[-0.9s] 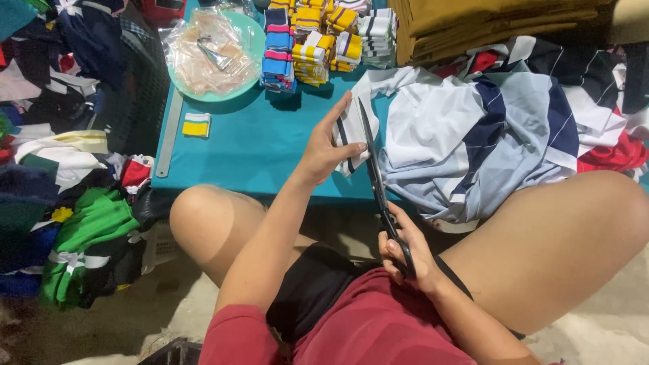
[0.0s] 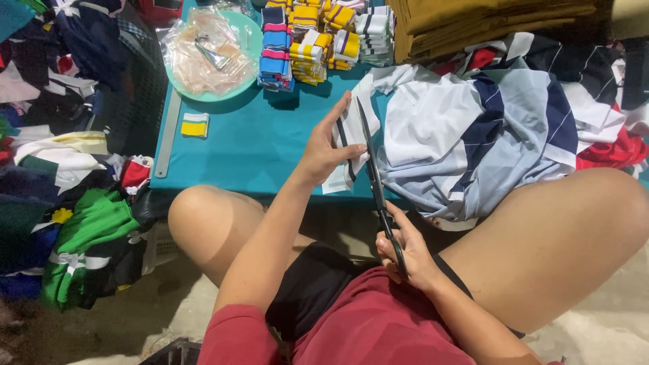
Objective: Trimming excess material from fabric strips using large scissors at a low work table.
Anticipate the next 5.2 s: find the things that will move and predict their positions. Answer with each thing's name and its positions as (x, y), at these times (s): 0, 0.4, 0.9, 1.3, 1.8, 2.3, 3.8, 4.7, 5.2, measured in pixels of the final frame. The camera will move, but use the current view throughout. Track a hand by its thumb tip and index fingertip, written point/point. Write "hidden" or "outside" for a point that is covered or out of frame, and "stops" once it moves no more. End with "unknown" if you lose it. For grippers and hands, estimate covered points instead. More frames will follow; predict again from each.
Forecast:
large black scissors: (378, 190) (380, 189) (378, 188) (381, 188) (380, 188) (381, 189) (414, 113) (426, 122) (366, 170)
white fabric strip with black stripe: (352, 134) (353, 135) (353, 134) (355, 135) (354, 136) (356, 133) (363, 163) (351, 159) (308, 132)
left hand: (370, 151)/(352, 94) (371, 152)/(352, 95) (370, 153)/(351, 95) (372, 158)/(353, 97) (371, 157)/(352, 97) (363, 135)/(354, 98) (361, 139)/(377, 127) (344, 136)/(363, 126) (307, 103)/(300, 73)
right hand: (377, 241)/(378, 203) (380, 239)/(379, 203) (377, 238)/(377, 204) (380, 236)/(378, 203) (376, 236)/(379, 202) (378, 235)/(381, 201) (377, 164)/(402, 136) (394, 163)/(414, 137) (390, 202)/(359, 180)

